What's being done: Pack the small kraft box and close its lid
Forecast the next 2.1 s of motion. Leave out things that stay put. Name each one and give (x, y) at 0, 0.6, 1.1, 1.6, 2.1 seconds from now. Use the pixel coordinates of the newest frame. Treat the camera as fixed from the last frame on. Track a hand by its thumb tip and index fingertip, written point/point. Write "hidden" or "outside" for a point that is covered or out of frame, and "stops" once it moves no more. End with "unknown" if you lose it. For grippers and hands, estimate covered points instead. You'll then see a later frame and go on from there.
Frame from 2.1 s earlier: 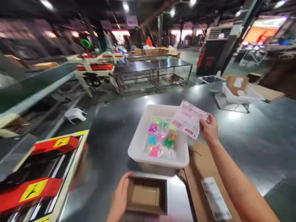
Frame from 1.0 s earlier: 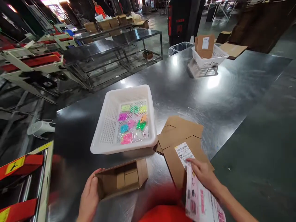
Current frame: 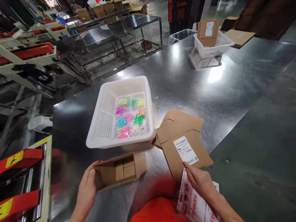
right hand: (189, 170)/(184, 162) (188, 168)/(184, 161) (187, 167)/(183, 161) (187, 166)/(183, 160) (183, 170)/(178, 167)

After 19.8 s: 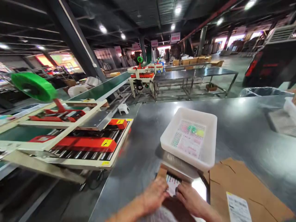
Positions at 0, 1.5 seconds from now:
left hand: (168, 196)/(167, 189) (170, 169)/(163, 164)
right hand: (176, 194)/(175, 200) (185, 187)/(191, 177)

